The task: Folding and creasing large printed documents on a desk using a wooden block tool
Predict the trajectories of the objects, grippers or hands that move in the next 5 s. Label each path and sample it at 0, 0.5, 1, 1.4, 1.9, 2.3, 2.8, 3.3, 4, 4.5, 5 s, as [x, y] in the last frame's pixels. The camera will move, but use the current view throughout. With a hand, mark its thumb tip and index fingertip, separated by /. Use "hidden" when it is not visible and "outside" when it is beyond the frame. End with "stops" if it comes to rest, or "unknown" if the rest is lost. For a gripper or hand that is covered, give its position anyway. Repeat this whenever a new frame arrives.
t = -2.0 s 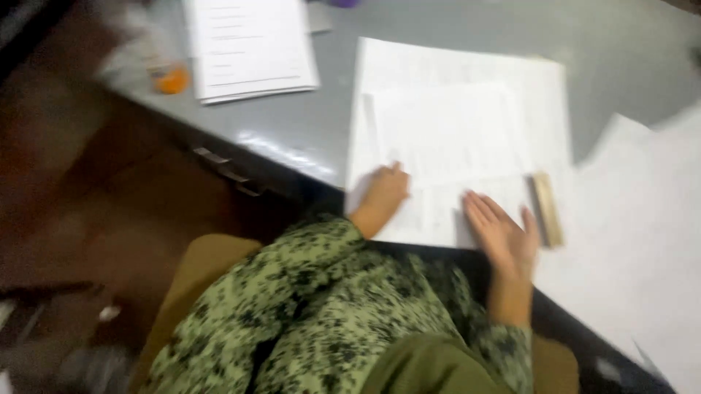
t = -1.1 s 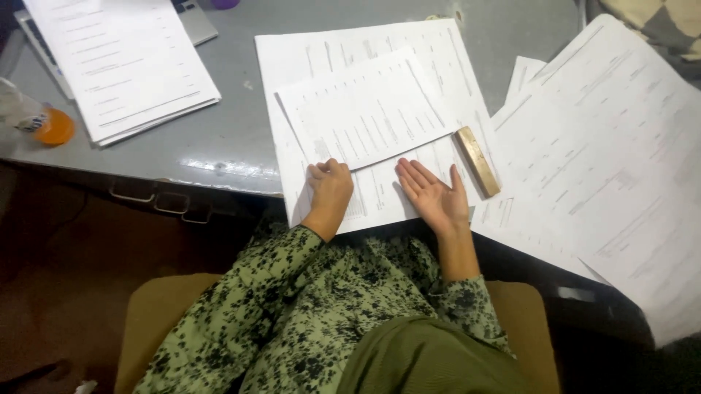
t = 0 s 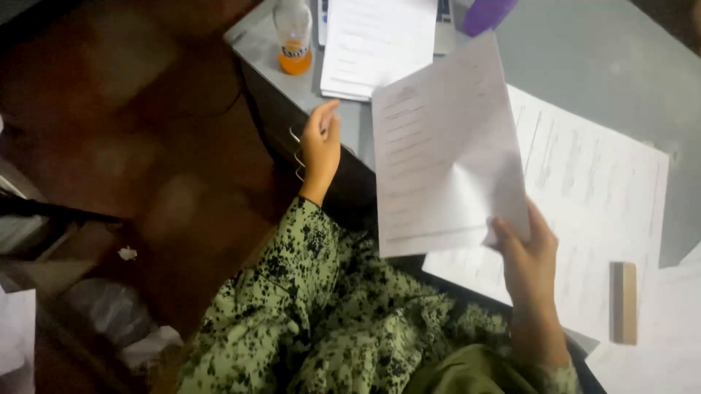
small folded printed booklet: [449, 151] [428, 29] [368, 23] [384, 35] stops
large printed paper sheets: [564, 208] [564, 208] [564, 208] [564, 208] [573, 217] [568, 219] [564, 212] [549, 202] [549, 195] [528, 203] [547, 218]
wooden block: [624, 302] [624, 302] [624, 302] [624, 302] [653, 309] [697, 353] stops
left hand: [335, 118]/[336, 103] [323, 114]/[328, 104] [326, 117]/[320, 104] [370, 140]/[375, 152] [428, 241]/[415, 237] [406, 183]/[400, 175] [398, 183]/[386, 186] [394, 240]/[390, 239] [386, 246]/[380, 251] [406, 250]/[389, 252] [458, 272]/[479, 247]
right hand: [491, 220]/[508, 191] [482, 60]/[520, 39] [400, 85]/[432, 73] [553, 229]/[578, 215] [646, 317]/[647, 320] [635, 303]/[638, 289] [578, 290]/[584, 270] [572, 290]/[582, 270] [534, 276]/[556, 262] [580, 224]/[617, 204] [566, 200]/[573, 204]

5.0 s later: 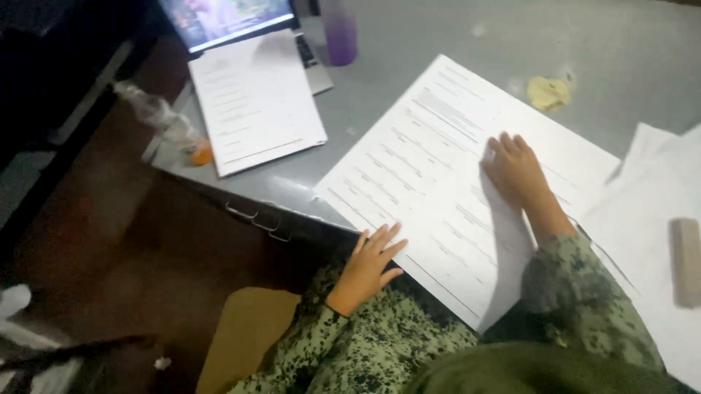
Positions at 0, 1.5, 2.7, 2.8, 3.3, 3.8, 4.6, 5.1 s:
large printed paper sheets: [462, 192] [460, 158] [451, 168] [451, 171] [452, 170] [448, 163] [452, 188] [447, 186]
left hand: [401, 275]/[408, 244] [426, 230]/[429, 210] [416, 242]/[416, 224] [416, 241]/[416, 223] [416, 242]/[415, 223] [416, 240]/[414, 224] [395, 253]/[404, 263] [387, 194]/[379, 196]
right hand: [483, 165]/[490, 167] [461, 208]/[447, 191] [434, 230]/[428, 219] [433, 230]/[427, 219] [434, 229]/[428, 222] [433, 230]/[428, 222] [428, 260]/[416, 243] [409, 255]/[404, 230]

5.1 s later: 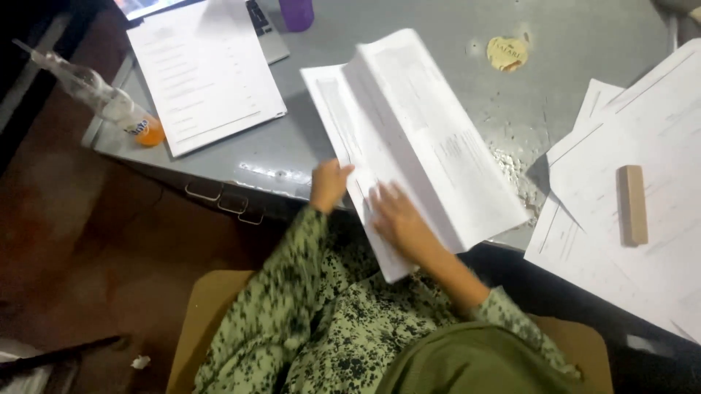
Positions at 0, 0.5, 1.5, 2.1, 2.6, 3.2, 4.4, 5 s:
large printed paper sheets: [411, 153] [419, 151] [416, 141] [417, 146] [417, 142] stops
left hand: [353, 166]/[346, 168] [354, 146]/[342, 139] [355, 143]/[344, 138] [355, 141]/[348, 139] [355, 143]/[348, 140] [354, 140]/[346, 140] stops
right hand: [375, 224]/[369, 199] [377, 206]/[389, 166] [375, 200]/[391, 164] [371, 260]/[359, 221] [393, 248]/[360, 235] [395, 241]/[360, 234] [386, 251]/[354, 237] [378, 216]/[388, 182]

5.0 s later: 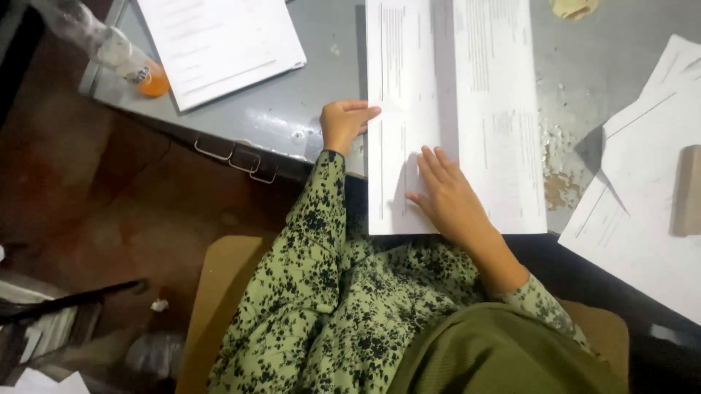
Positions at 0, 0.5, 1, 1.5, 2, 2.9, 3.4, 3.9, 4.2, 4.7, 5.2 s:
large printed paper sheets: [451, 109] [458, 113] [454, 116] [455, 113] [452, 109] [450, 93] stops
left hand: [381, 110]/[366, 103] [382, 110]/[367, 104] [382, 113]/[366, 107] [380, 113]/[364, 106] [380, 112]/[366, 104] [377, 84]/[365, 77] [377, 79]/[366, 76] [376, 79]/[365, 77] [377, 77]/[365, 76] [376, 77]/[361, 74] [381, 72]/[364, 69]
right hand: [404, 195]/[418, 159] [394, 182]/[419, 142] [386, 160]/[406, 119] [420, 145]/[443, 111] [500, 124]/[517, 103] [475, 129]/[498, 101] [470, 128]/[497, 100] [468, 126]/[496, 100] [467, 125]/[492, 99] [446, 128]/[436, 98] [513, 131]/[516, 103]

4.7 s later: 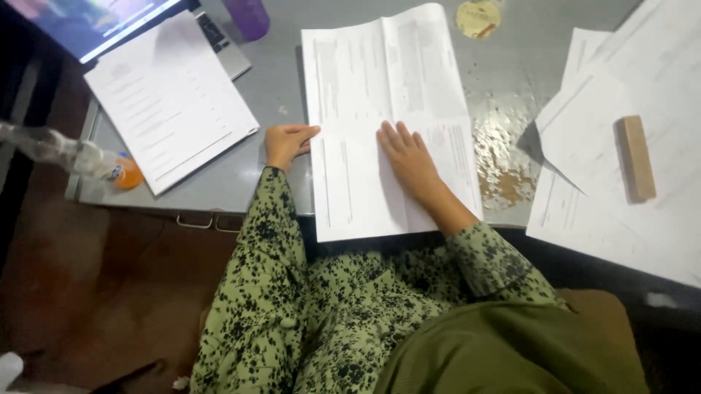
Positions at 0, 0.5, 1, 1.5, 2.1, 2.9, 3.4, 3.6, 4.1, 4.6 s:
large printed paper sheets: [389, 123] [386, 123] [377, 109] [375, 108] [377, 108] [377, 108] [373, 104] [373, 104] [375, 108] [378, 106]
left hand: [320, 128]/[308, 127] [321, 123]/[308, 124] [307, 109]/[296, 108] [305, 107]/[297, 107] [308, 107]/[299, 108] [304, 110]/[296, 111] [302, 107]/[294, 106] [302, 105]/[293, 105] [305, 107]/[298, 107] [307, 107]/[301, 107]
right hand: [395, 156]/[379, 132] [454, 145]/[449, 121] [435, 131]/[441, 109] [421, 136]/[438, 111] [392, 138]/[387, 117] [338, 138]/[355, 110] [403, 126]/[419, 102] [415, 126]/[428, 102] [414, 131]/[433, 101] [414, 133]/[424, 104]

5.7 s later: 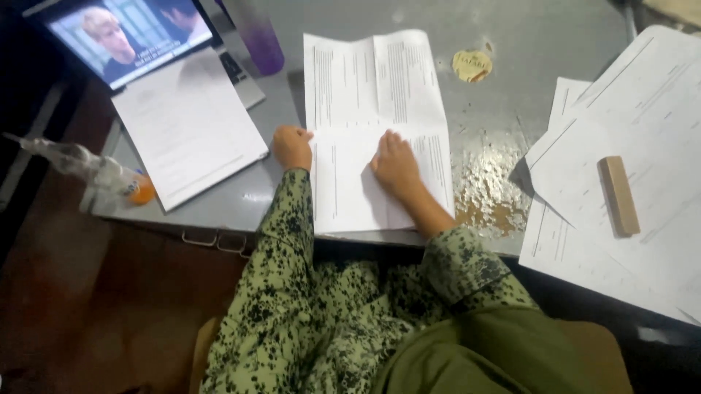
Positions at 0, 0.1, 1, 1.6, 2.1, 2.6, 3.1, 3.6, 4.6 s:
large printed paper sheets: [378, 131] [375, 128] [373, 123] [366, 122] [365, 121] [364, 122] [367, 123] [365, 125] [373, 136]
wooden block: [619, 196] [619, 196] [619, 196] [619, 196] [619, 196] [619, 196] [619, 196] [619, 196] [608, 170]
left hand: [312, 134]/[306, 138] [310, 133]/[305, 136] [306, 128]/[294, 127] [386, 133]/[332, 126] [389, 141]/[399, 124] [404, 154]/[402, 127] [395, 154]/[400, 129] [403, 153]/[397, 124] [410, 183]/[403, 142]
right hand: [377, 154]/[382, 135] [389, 150]/[394, 132] [414, 141]/[422, 128] [415, 145]/[423, 127] [418, 147]/[427, 128] [436, 166]/[438, 143] [370, 146]/[391, 118] [403, 159]/[432, 134] [601, 174]/[605, 173]

